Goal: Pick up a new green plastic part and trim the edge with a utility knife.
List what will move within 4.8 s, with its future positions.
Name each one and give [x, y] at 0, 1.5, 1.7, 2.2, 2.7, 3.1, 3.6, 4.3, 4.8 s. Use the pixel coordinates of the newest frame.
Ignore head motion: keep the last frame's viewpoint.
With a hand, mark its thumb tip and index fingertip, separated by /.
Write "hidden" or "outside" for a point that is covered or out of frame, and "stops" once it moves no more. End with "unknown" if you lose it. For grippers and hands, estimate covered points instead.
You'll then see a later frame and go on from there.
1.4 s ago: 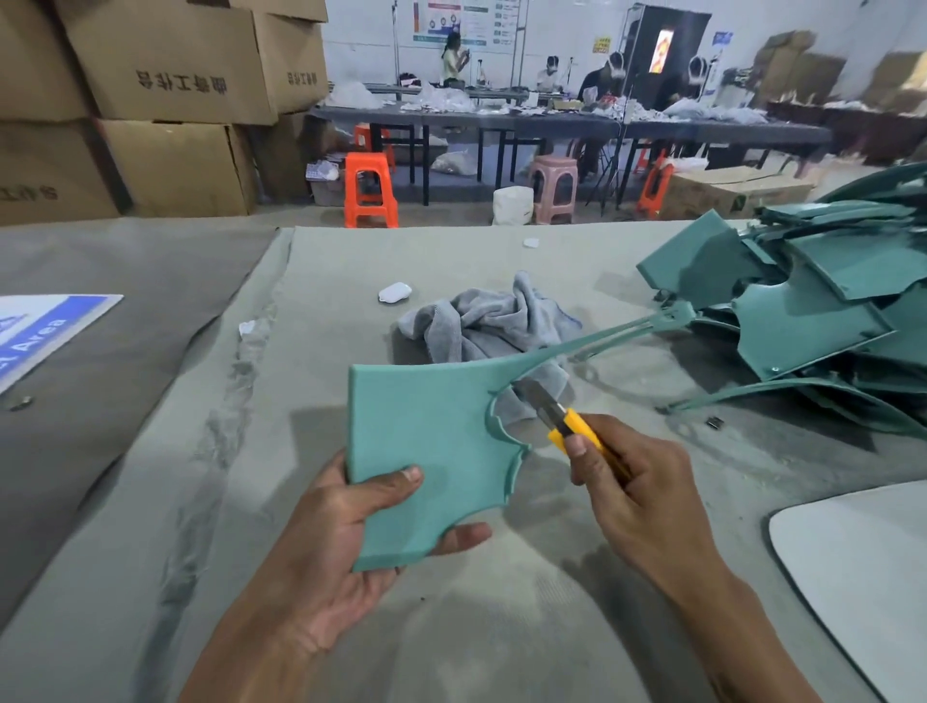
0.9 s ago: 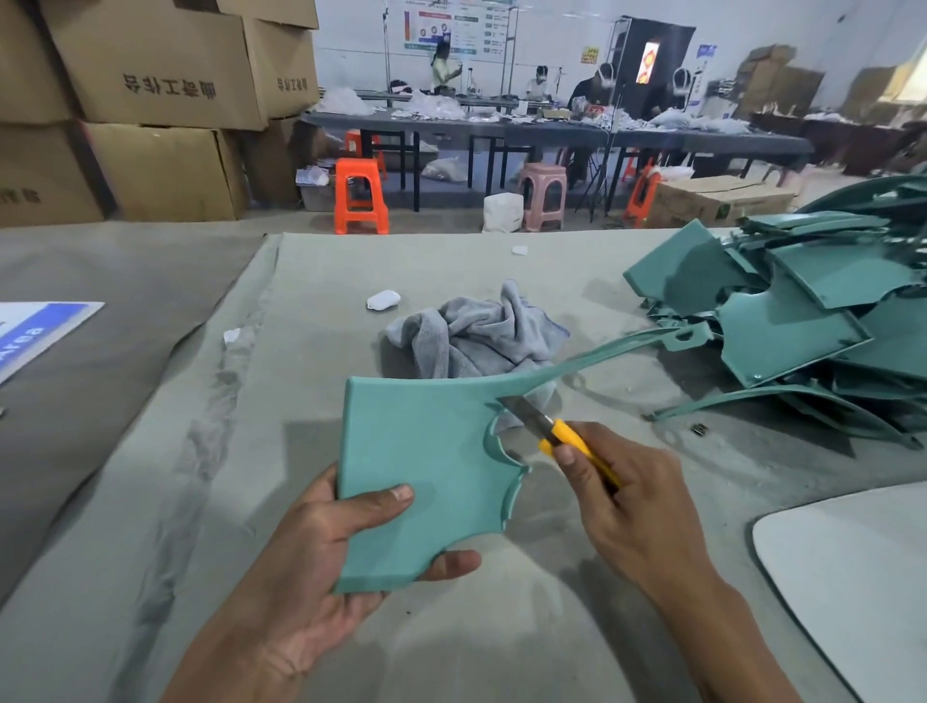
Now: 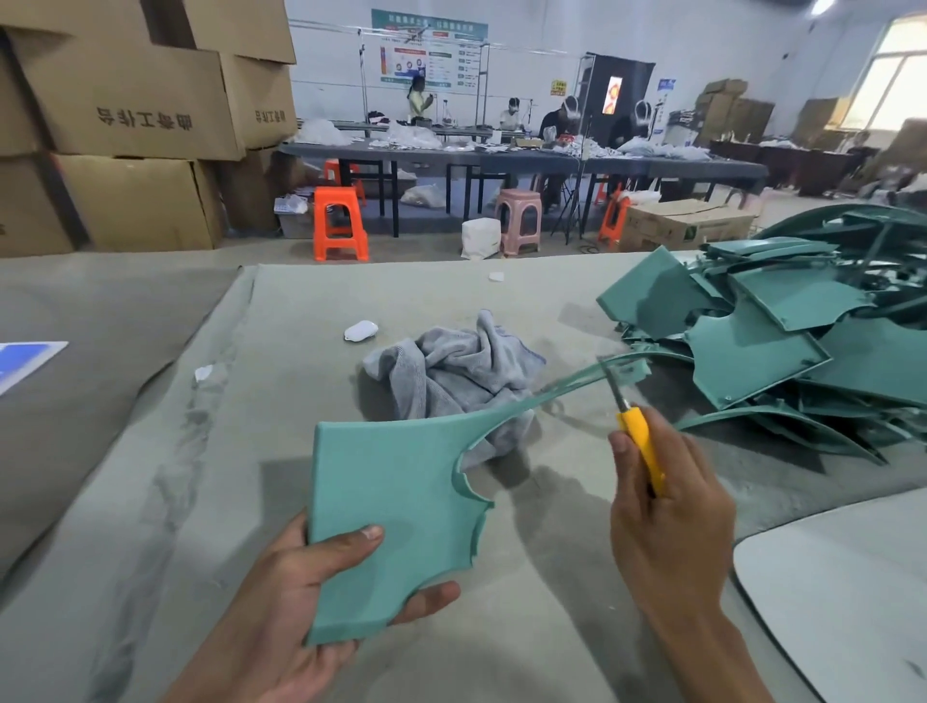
green plastic part with curved arm: [397, 504] outside outside [362, 680] outside [335, 698] [338, 693] outside outside
yellow utility knife: [639, 438] [520, 489] [489, 505] [498, 500] [518, 487] [525, 488] [533, 467] [510, 514] [499, 528]
left hand: [388, 542]/[407, 491] [398, 491]/[411, 535] [422, 505]/[427, 551] [398, 498]/[393, 545] [423, 513]/[407, 551] [439, 522]/[411, 563] [438, 522]/[418, 573] [433, 519]/[424, 573] [428, 511]/[428, 572]
right hand: [624, 428]/[635, 411] [498, 494]/[498, 497] [465, 508]/[467, 494] [478, 505]/[477, 486] [513, 486]/[498, 460] [524, 485]/[507, 452] [529, 461]/[511, 457] [509, 469]/[480, 483] [500, 466]/[461, 491]

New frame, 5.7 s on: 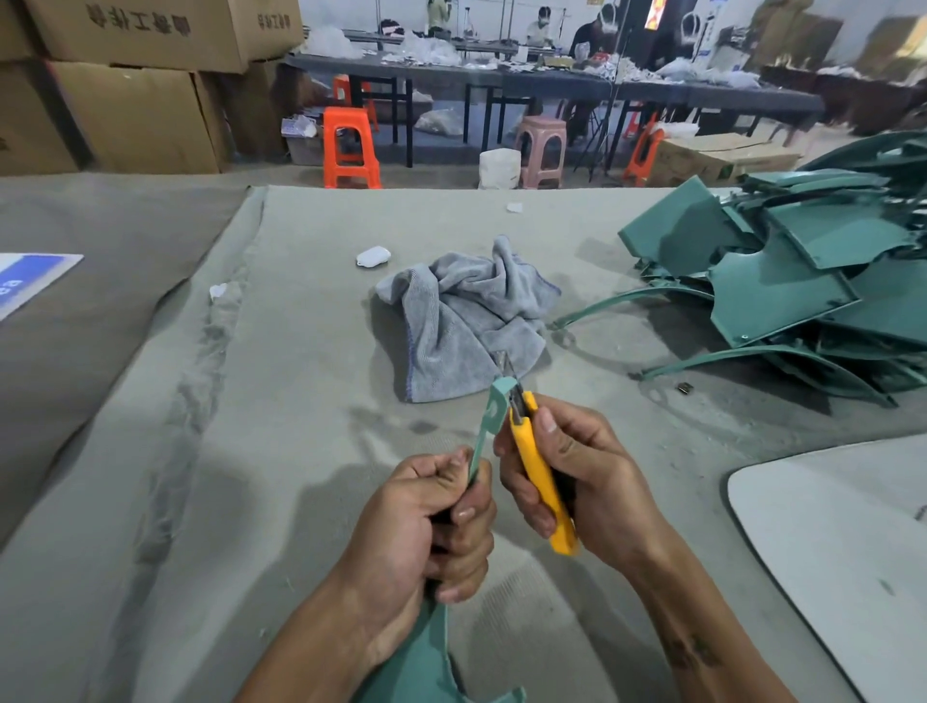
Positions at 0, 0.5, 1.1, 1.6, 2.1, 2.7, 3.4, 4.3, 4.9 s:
green plastic part with curved arm: [416, 670] [430, 694] [505, 514] [518, 428] [362, 374] [386, 389] [411, 396] [412, 404] [422, 404]
yellow utility knife: [536, 461] [567, 439] [676, 421] [685, 424] [464, 454] [481, 437] [495, 451] [613, 370] [615, 374]
left hand: [478, 453]/[459, 515] [457, 433]/[460, 498] [465, 453]/[514, 481] [481, 476]/[500, 393] [314, 441]/[329, 353] [349, 421]/[364, 359] [366, 420]/[383, 367] [361, 430]/[393, 379] [355, 422]/[398, 384]
right hand: [534, 405]/[498, 450] [566, 373]/[530, 409] [659, 348]/[668, 361] [696, 348]/[694, 366] [455, 452]/[437, 438] [474, 437]/[453, 408] [491, 443]/[472, 422] [610, 368]/[611, 338] [625, 364]/[610, 346]

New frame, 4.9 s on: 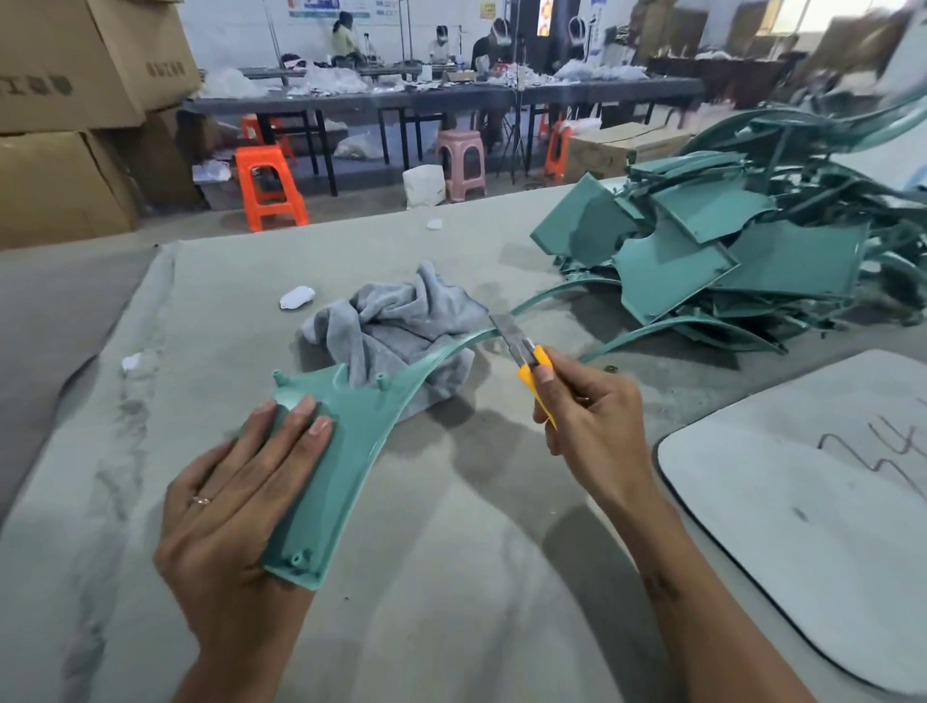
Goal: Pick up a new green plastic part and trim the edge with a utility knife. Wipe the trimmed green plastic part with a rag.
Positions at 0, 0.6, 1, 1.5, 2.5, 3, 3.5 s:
green plastic part with curved arm: [348, 442] [274, 397] [312, 434] [378, 446] [269, 426] [241, 365] [232, 382]
yellow utility knife: [537, 374] [584, 389] [609, 430] stops
gray cloth rag: [395, 333] [395, 333] [395, 333] [395, 333] [399, 225] [312, 390] [300, 430]
left hand: [282, 474]/[319, 428] [262, 445]/[253, 434] [288, 452]/[281, 429] [325, 448]/[343, 429] [255, 457]/[242, 427] [276, 421]/[319, 387] [287, 448]/[281, 403]
right hand: [542, 364]/[528, 348] [591, 404]/[585, 391] [475, 394]/[471, 388] [429, 421]/[424, 389] [406, 224]/[420, 174] [333, 470]/[289, 392] [336, 473]/[292, 405]

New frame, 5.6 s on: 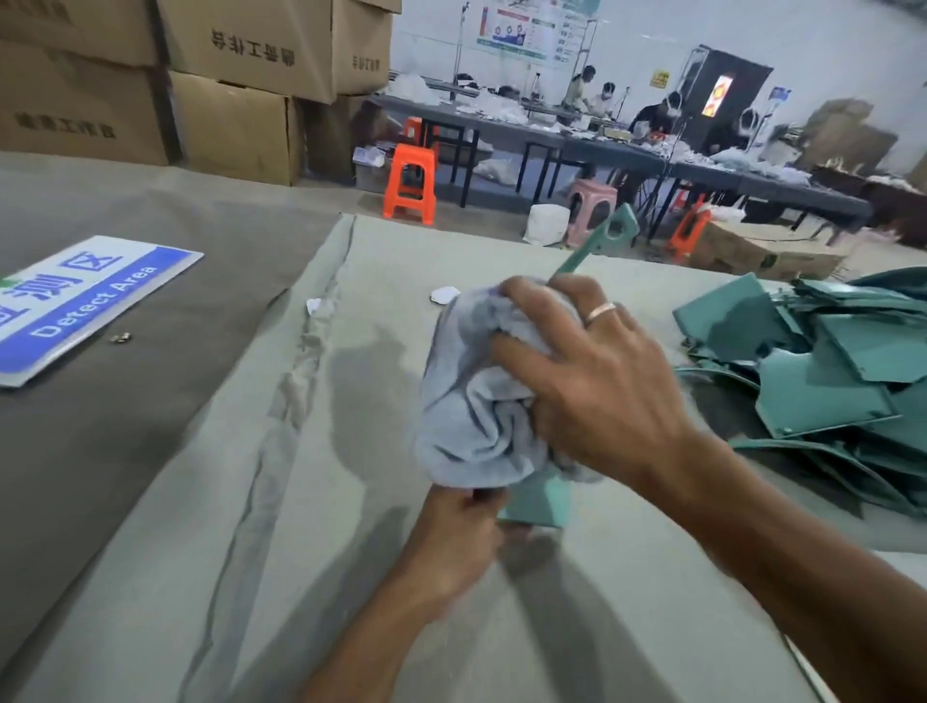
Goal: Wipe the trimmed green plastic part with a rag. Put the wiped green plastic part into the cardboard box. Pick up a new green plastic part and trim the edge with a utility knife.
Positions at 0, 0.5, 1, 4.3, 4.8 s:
green plastic part with curved arm: [539, 496] [542, 450] [480, 425] hidden hidden
gray cloth rag: [485, 388] [576, 270] [689, 293] [527, 364] [527, 364]
left hand: [463, 434]/[470, 380] [520, 482]/[534, 424] [455, 442]/[429, 401] unknown
right hand: [527, 358]/[510, 337] [617, 263]/[595, 240] [711, 302]/[714, 272] unknown

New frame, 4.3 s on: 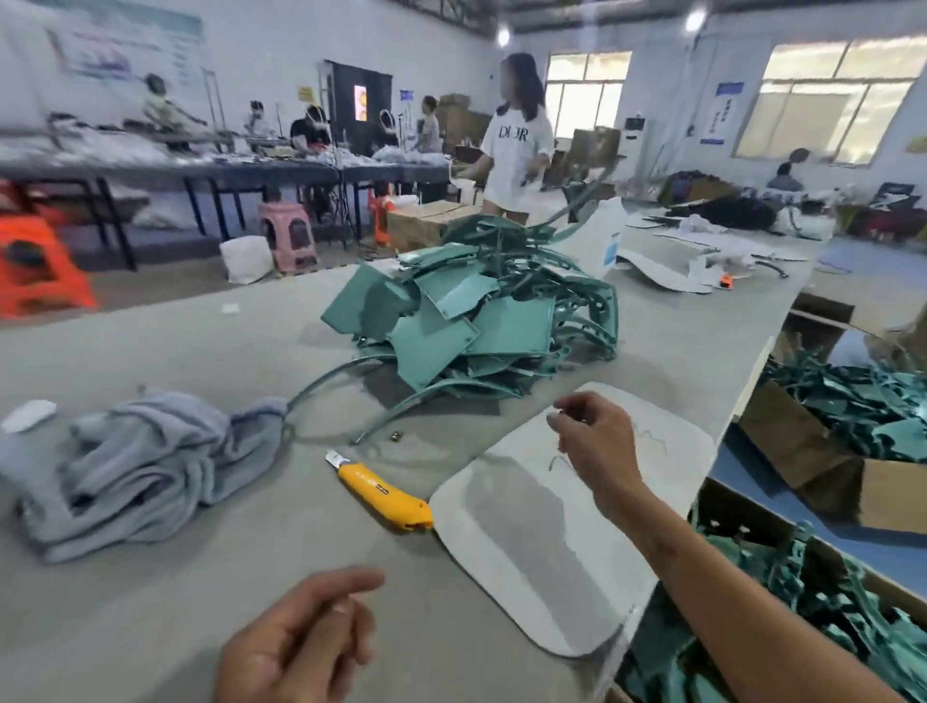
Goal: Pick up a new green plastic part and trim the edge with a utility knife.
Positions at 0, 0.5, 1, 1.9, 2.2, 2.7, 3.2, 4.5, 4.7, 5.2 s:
yellow utility knife: [381, 493] [381, 493] [381, 493] [381, 493] [381, 493] [366, 482] [229, 474] [118, 630] [134, 594] [170, 528]
green plastic part with curved arm: [456, 288] [456, 288] [464, 282] [466, 335] [215, 522] [113, 547] [124, 545] [94, 531] [79, 541] [95, 543]

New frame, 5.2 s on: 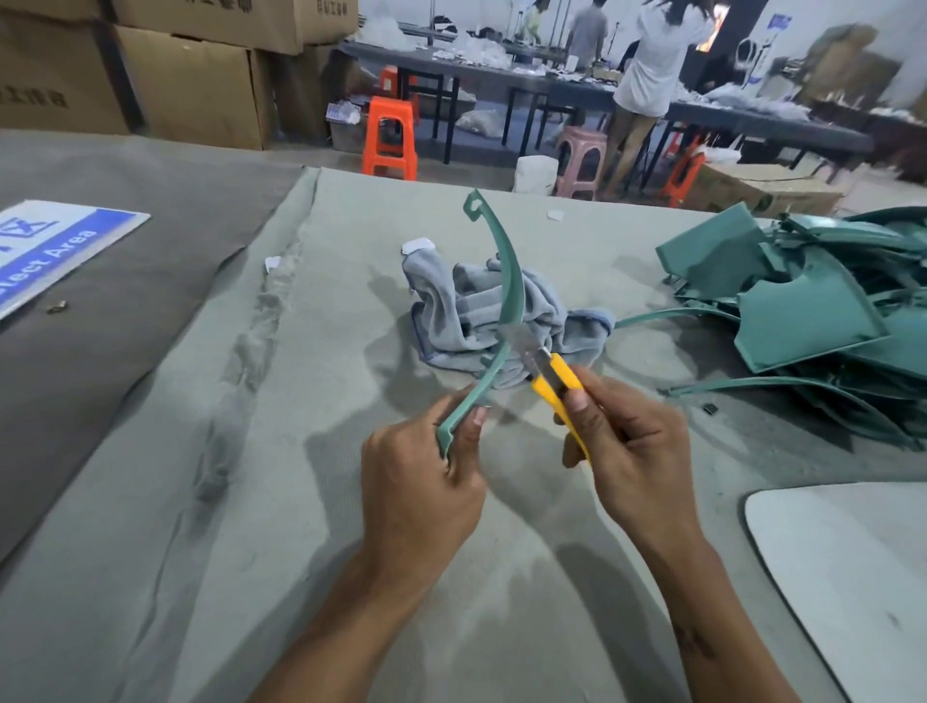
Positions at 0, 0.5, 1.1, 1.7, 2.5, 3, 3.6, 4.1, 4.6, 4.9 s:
yellow utility knife: [561, 391] [642, 365] [645, 377] [694, 381] [687, 416] [659, 405] [575, 391] [577, 387] [639, 378] [641, 376]
green plastic part with curved arm: [492, 370] [511, 396] [478, 436] [466, 446] [570, 447] [499, 396] [438, 367] [438, 366] [433, 361] [418, 360]
left hand: [475, 398]/[478, 409] [483, 412]/[497, 400] [458, 434]/[471, 433] [442, 437]/[414, 444] [590, 557]/[574, 444] [513, 441]/[519, 406] [470, 407]/[466, 371] [461, 404]/[467, 376] [455, 404]/[464, 384] [442, 407]/[456, 388]
right hand: [572, 387]/[557, 367] [650, 373]/[644, 342] [657, 376]/[642, 355] [706, 376]/[701, 349] [625, 378]/[628, 371] [614, 363]/[606, 362] [565, 395]/[557, 374] [565, 392]/[571, 349] [625, 381]/[642, 340] [630, 383]/[641, 340]

